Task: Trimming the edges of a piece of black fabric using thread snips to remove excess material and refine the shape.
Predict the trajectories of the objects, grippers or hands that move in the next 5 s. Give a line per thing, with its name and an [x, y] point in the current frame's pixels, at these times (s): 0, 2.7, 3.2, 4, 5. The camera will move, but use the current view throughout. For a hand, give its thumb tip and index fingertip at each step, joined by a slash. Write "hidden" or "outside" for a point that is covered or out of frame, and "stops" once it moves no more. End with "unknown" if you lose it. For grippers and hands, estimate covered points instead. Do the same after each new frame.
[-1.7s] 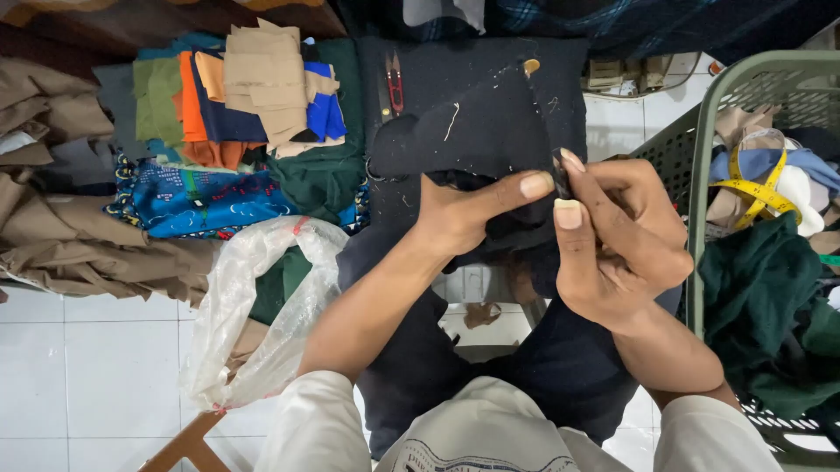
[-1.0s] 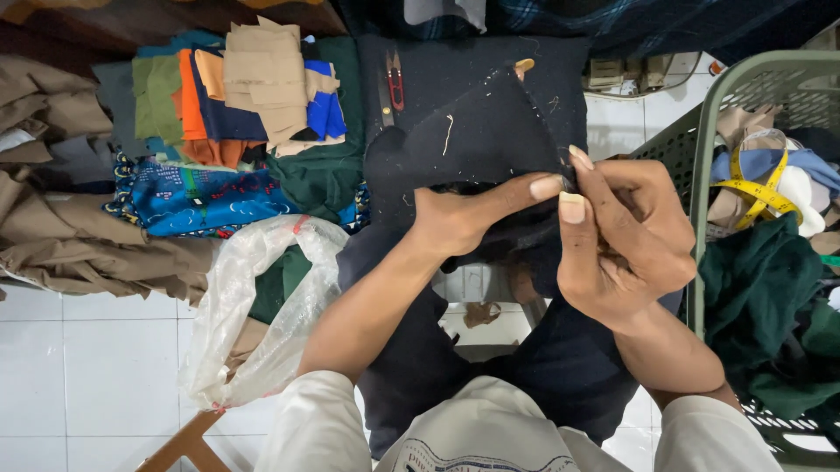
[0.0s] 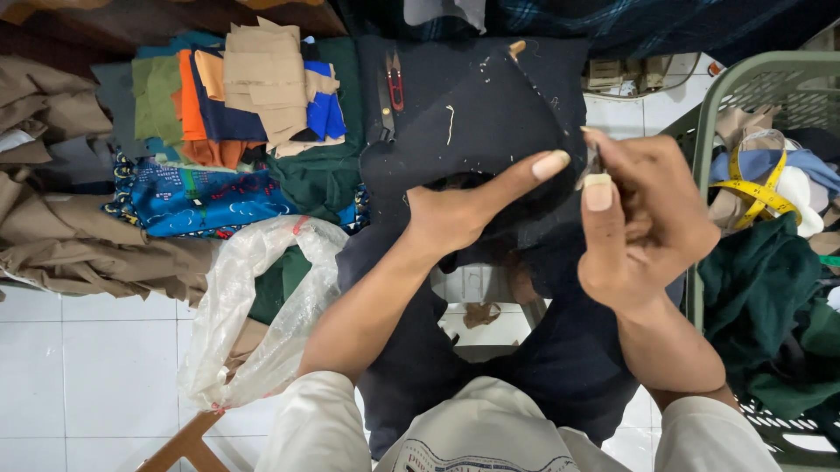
black fabric piece: [478, 134] [476, 146] [474, 158] [477, 159] [488, 157]
black thread snips: [592, 160] [583, 191] [582, 188] [583, 184] [587, 177]
left hand: [553, 163]/[534, 145] [526, 193]/[553, 165] [517, 207]/[553, 185] [521, 205]/[556, 185] [527, 215]/[564, 183]
right hand: [592, 181]/[597, 137] [594, 209]/[597, 172] [594, 208]/[597, 171] [594, 200]/[586, 172] [597, 191]/[595, 166]

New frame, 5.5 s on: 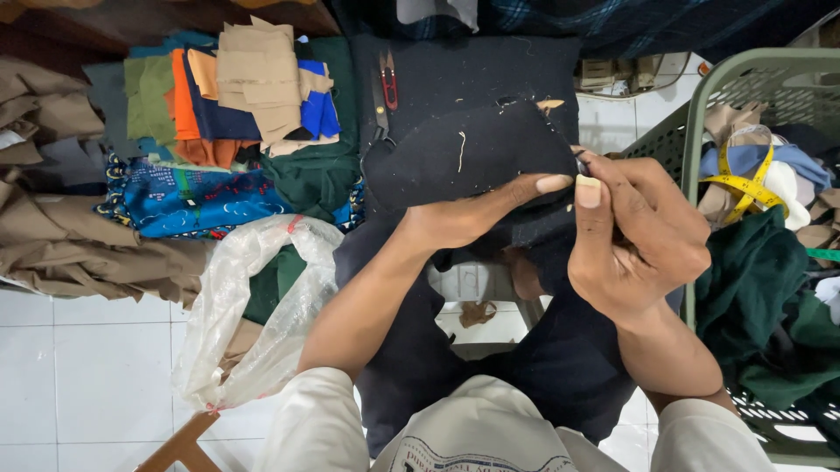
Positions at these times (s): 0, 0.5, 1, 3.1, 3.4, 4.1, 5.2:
black fabric piece: [483, 153] [484, 152] [485, 153] [490, 157] [491, 158] [495, 164] [498, 169]
left hand: [522, 217]/[558, 183] [524, 204]/[561, 177] [523, 204]/[558, 180] [524, 189]/[565, 185] [521, 180]/[565, 187] [522, 190]/[564, 190] [535, 204]/[562, 197]
right hand: [591, 178]/[587, 163] [586, 180]/[590, 145] [590, 174]/[586, 145] [596, 177]/[593, 148] [594, 177]/[593, 141] [597, 174]/[596, 146] [601, 176]/[597, 150]

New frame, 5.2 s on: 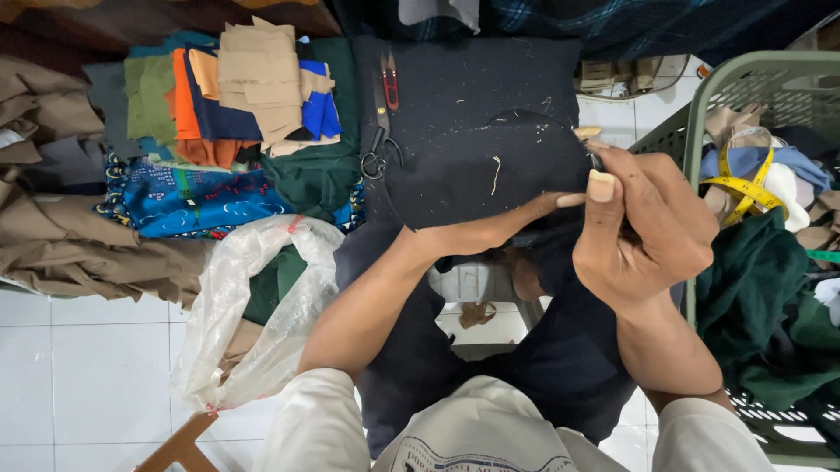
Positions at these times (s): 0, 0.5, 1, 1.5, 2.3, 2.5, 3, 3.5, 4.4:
black fabric piece: [499, 170] [500, 173] [496, 163] [476, 151] [482, 156] [485, 158] stops
black thread snips: [596, 161] [592, 162] [608, 171] [594, 186] [574, 148] [571, 154] [572, 157] stops
left hand: [536, 205]/[563, 198] [531, 203]/[565, 203] [528, 204]/[559, 194] [544, 150]/[538, 107] [488, 163]/[551, 158] [503, 172]/[550, 167] [510, 178]/[552, 170] [505, 173]/[549, 168] [507, 177]/[553, 174]
right hand: [603, 178]/[599, 151] [599, 180]/[599, 153] [578, 188]/[587, 134] [557, 163]/[572, 169] [588, 162]/[586, 112] [580, 170]/[575, 124] [586, 170]/[572, 142] [587, 171]/[565, 166] [592, 172]/[570, 190]

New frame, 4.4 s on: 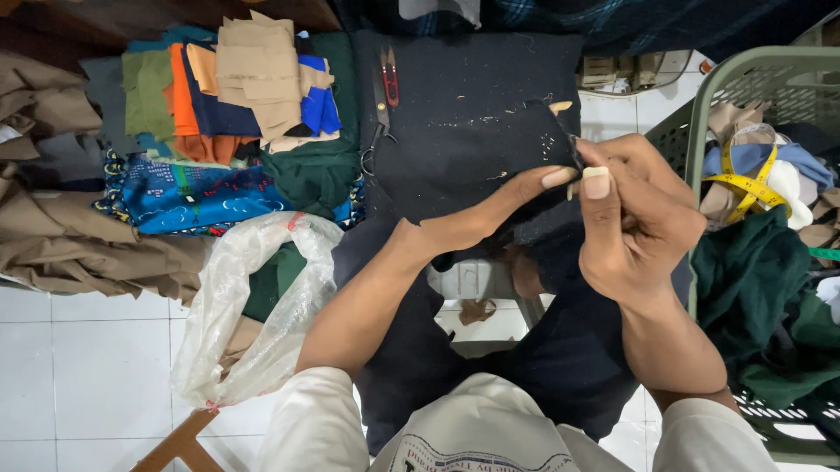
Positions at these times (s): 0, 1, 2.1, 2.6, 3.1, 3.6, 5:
black fabric piece: [491, 163] [497, 167] [498, 164] [497, 161] [501, 155] [496, 142] [524, 152]
black thread snips: [580, 161] [630, 175] [664, 157] [662, 132] [643, 146] [658, 105] [647, 113]
left hand: [509, 176]/[556, 174] [535, 200]/[565, 184] [546, 203]/[558, 189] [517, 190]/[556, 196] [565, 193]/[548, 143] [538, 182]/[534, 170] [587, 142]/[581, 113]
right hand: [597, 173]/[574, 190] [594, 167]/[587, 152] [608, 135]/[615, 192] [624, 131]/[606, 139] [604, 117]/[612, 174] [627, 81]/[610, 126] [612, 95]/[612, 137]

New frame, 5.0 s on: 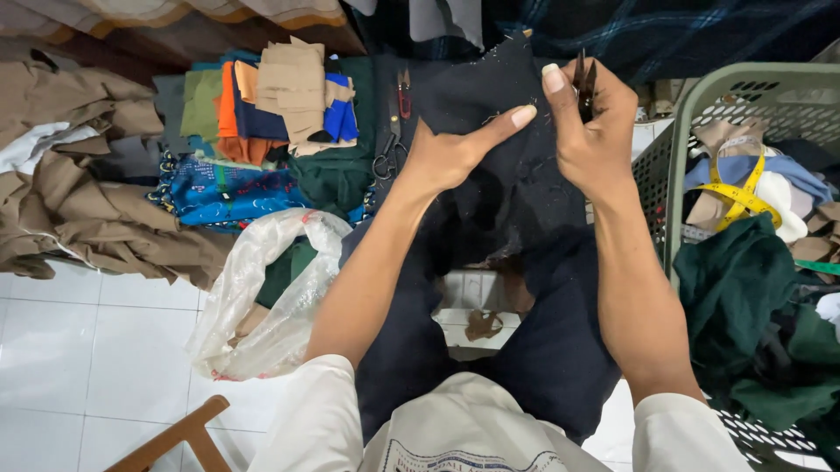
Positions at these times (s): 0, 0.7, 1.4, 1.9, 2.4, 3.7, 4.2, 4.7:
black fabric piece: [478, 121] [474, 104] [482, 96] [475, 97] [478, 100] [486, 110] [485, 111] [494, 117]
black thread snips: [584, 89] [600, 69] [612, 77] [633, 70] [606, 97] [661, 75] [599, 100] [632, 88]
left hand: [528, 110]/[526, 88] [522, 108]/[517, 92] [535, 102]/[519, 101] [527, 105]/[519, 93] [530, 110]/[524, 87] [528, 141]/[501, 140] [529, 139]/[511, 133] [531, 153]/[513, 138]
right hand: [551, 73]/[560, 113] [563, 68]/[564, 70] [578, 54]/[579, 91] [582, 55]/[585, 52] [563, 67]/[561, 91] [631, 39]/[626, 81] [561, 73]/[566, 98] [601, 57]/[608, 86]

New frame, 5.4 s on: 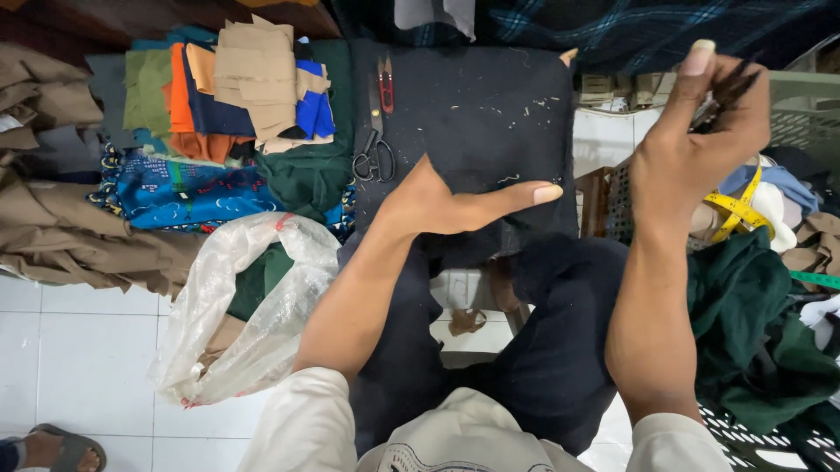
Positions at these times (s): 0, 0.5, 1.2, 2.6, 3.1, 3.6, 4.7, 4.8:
black fabric piece: [499, 147] [483, 133] [480, 135] [481, 141] [463, 142] [473, 147] [488, 156] [485, 155]
black thread snips: [726, 94] [657, 121] [644, 142] [669, 115] [575, 154] [570, 155] [575, 149] [574, 149]
left hand: [556, 187]/[518, 191] [548, 167]/[503, 161] [544, 170]/[515, 164] [552, 178]/[481, 196] [523, 181]/[538, 163] [541, 187]/[559, 164] [544, 193]/[561, 174] [554, 179]/[551, 173]
right hand: [695, 70]/[684, 96] [603, 103]/[604, 87] [603, 112]/[599, 133] [648, 113]/[620, 102] [579, 169]/[581, 127] [580, 171]/[578, 136] [587, 163]/[575, 126] [583, 164]/[571, 129]

